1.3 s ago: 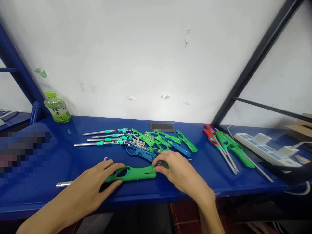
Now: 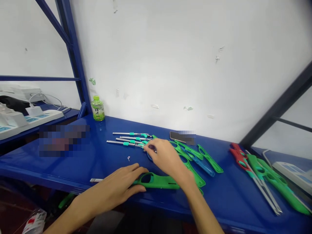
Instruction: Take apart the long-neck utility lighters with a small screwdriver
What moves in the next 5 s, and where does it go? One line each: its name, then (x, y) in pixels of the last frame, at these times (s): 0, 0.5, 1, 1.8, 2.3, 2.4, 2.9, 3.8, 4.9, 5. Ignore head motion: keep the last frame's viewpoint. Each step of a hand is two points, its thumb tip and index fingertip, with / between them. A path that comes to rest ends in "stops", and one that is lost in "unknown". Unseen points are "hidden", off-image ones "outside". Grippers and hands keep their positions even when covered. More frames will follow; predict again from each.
small dark-handled screwdriver: hidden (203, 174) (215, 187) (207, 184) (191, 185) (190, 187) (183, 185) (178, 187) (257, 188) (250, 187)
green long-neck lighter: (152, 181) (168, 175) (176, 186) (166, 176) (163, 182) (162, 187) (163, 184) (161, 182) (164, 183) (164, 183)
left hand: (144, 187)/(150, 174) (152, 181)/(157, 174) (159, 198)/(154, 210) (136, 175)/(138, 177) (143, 190)/(157, 184) (140, 189)/(157, 193) (146, 183)/(152, 185) (145, 180)/(160, 161) (153, 174)/(155, 179) (152, 175)/(155, 180)
right hand: (146, 147)/(146, 153) (179, 170)/(177, 172) (187, 184)/(185, 183) (182, 180)/(183, 178) (171, 183)/(167, 180) (169, 186)/(167, 181) (169, 188)/(167, 183) (170, 189)/(167, 183) (231, 176)/(239, 186) (222, 176)/(224, 179)

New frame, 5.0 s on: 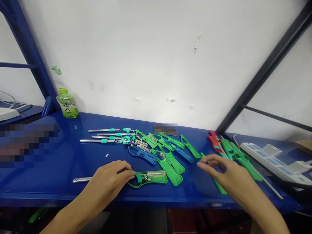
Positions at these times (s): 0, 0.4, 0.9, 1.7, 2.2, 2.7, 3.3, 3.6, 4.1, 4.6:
small dark-handled screwdriver: (220, 168) (162, 171) (163, 172) (178, 168) (165, 171) (164, 171) (182, 165) (172, 170) (160, 172) (153, 168)
green long-neck lighter: (144, 178) (142, 179) (142, 179) (144, 174) (142, 177) (142, 177) (140, 180) (142, 182) (138, 181) (138, 181)
clear lighter fuel tank: (156, 174) (151, 175) (150, 176) (155, 170) (153, 173) (153, 169) (164, 161) (152, 166) (141, 169) (142, 165)
teal lighter trigger: (139, 178) (139, 178) (139, 178) (139, 178) (137, 174) (132, 167) (126, 158) stops
left hand: (131, 172)/(135, 176) (131, 173)/(135, 177) (131, 172)/(135, 176) (125, 174)/(136, 174) (126, 168)/(133, 172) (133, 170)/(139, 167) (133, 171)/(135, 175) (136, 173)/(140, 166) (132, 170)/(133, 179) (118, 157)/(122, 157)
right hand: (199, 162)/(201, 164) (154, 173)/(152, 176) (154, 175)/(152, 177) (169, 164)/(159, 165) (156, 176)/(152, 172) (154, 172)/(151, 171) (166, 162)/(161, 162) (154, 167)/(150, 166) (145, 171)/(137, 171) (144, 165)/(142, 164)

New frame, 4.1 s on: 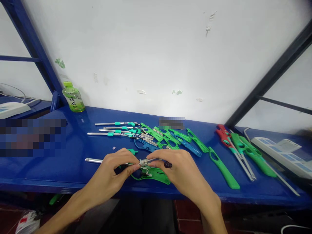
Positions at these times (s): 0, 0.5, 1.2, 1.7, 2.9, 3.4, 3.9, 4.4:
small dark-handled screwdriver: (167, 164) (159, 160) (158, 172) (159, 172) (251, 153) hidden hidden hidden
green long-neck lighter: (148, 174) (148, 174) (141, 171) (143, 173) (147, 158) stops
clear lighter fuel tank: (149, 162) (150, 157) (149, 152) stops
metal lighter neck with teal collar: (99, 161) (103, 162) (109, 163) (106, 166) (93, 146) (101, 137) stops
green long-neck lighter: (238, 145) (238, 145) (238, 145) (238, 145) (238, 145) (238, 145) (238, 145) (255, 143)
left hand: (139, 162)/(140, 171) (124, 149)/(129, 149) (122, 162)/(128, 160) (129, 161)/(129, 165) (111, 143)/(111, 144) (112, 142)/(116, 141) (112, 142)/(116, 140) (111, 140)/(115, 138)
right hand: (152, 163)/(144, 163) (150, 158)/(148, 157) (149, 178)/(148, 168) (150, 179)/(147, 168) (227, 141)/(227, 152) unknown

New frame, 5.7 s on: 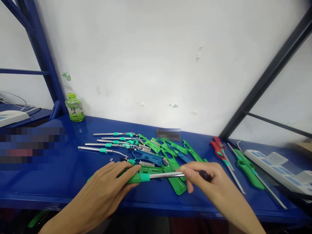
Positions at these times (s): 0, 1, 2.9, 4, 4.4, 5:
small dark-handled screwdriver: (204, 175) (166, 183) (136, 218) (166, 177) (165, 181) (167, 188)
green long-neck lighter: (131, 177) (110, 172) (106, 191) (128, 166) stops
left hand: (133, 179)/(143, 169) (119, 152)/(117, 155) unknown
right hand: (179, 165)/(189, 194) (140, 182)/(141, 181) (114, 227)/(125, 225) (140, 176)/(141, 174) (139, 174)/(137, 175) (139, 177)/(140, 183)

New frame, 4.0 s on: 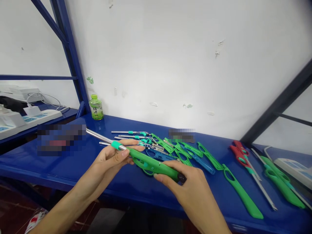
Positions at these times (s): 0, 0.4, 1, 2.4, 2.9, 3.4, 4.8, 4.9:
small dark-handled screwdriver: (181, 177) (181, 181) (184, 188) (194, 172) (191, 173) (189, 169) (178, 169) (179, 171)
green long-neck lighter: (145, 162) (145, 162) (145, 164) (148, 177) (146, 184) stops
left hand: (133, 148)/(137, 145) (137, 154)/(139, 153) (133, 143)/(141, 155) (144, 183)/(154, 170) (143, 189)/(153, 173) (135, 184)/(147, 176) (137, 184)/(139, 188) (137, 185)/(139, 188)
right hand: (155, 173)/(156, 171) (155, 171)/(153, 172) (155, 174)/(156, 180) (176, 159)/(176, 174) (195, 152)/(202, 183) (192, 149)/(198, 175) (178, 150)/(173, 171) (173, 156)/(166, 169)

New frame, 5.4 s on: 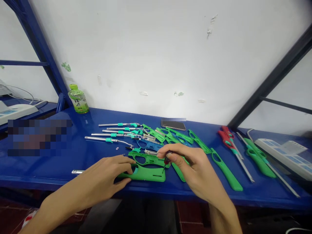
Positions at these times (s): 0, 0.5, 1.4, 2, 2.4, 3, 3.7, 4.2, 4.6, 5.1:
small dark-handled screwdriver: (167, 159) (169, 157) (169, 157) (169, 156) (167, 157) (170, 153) (168, 156) stops
right hand: (167, 149)/(158, 156) (165, 153)/(159, 152) (168, 152)/(160, 153) (168, 151)/(164, 150) (162, 158)/(157, 155) (165, 150)/(162, 147) (164, 153)/(164, 153) (168, 149)/(161, 149) (168, 148)/(163, 147) (165, 150)/(166, 150)

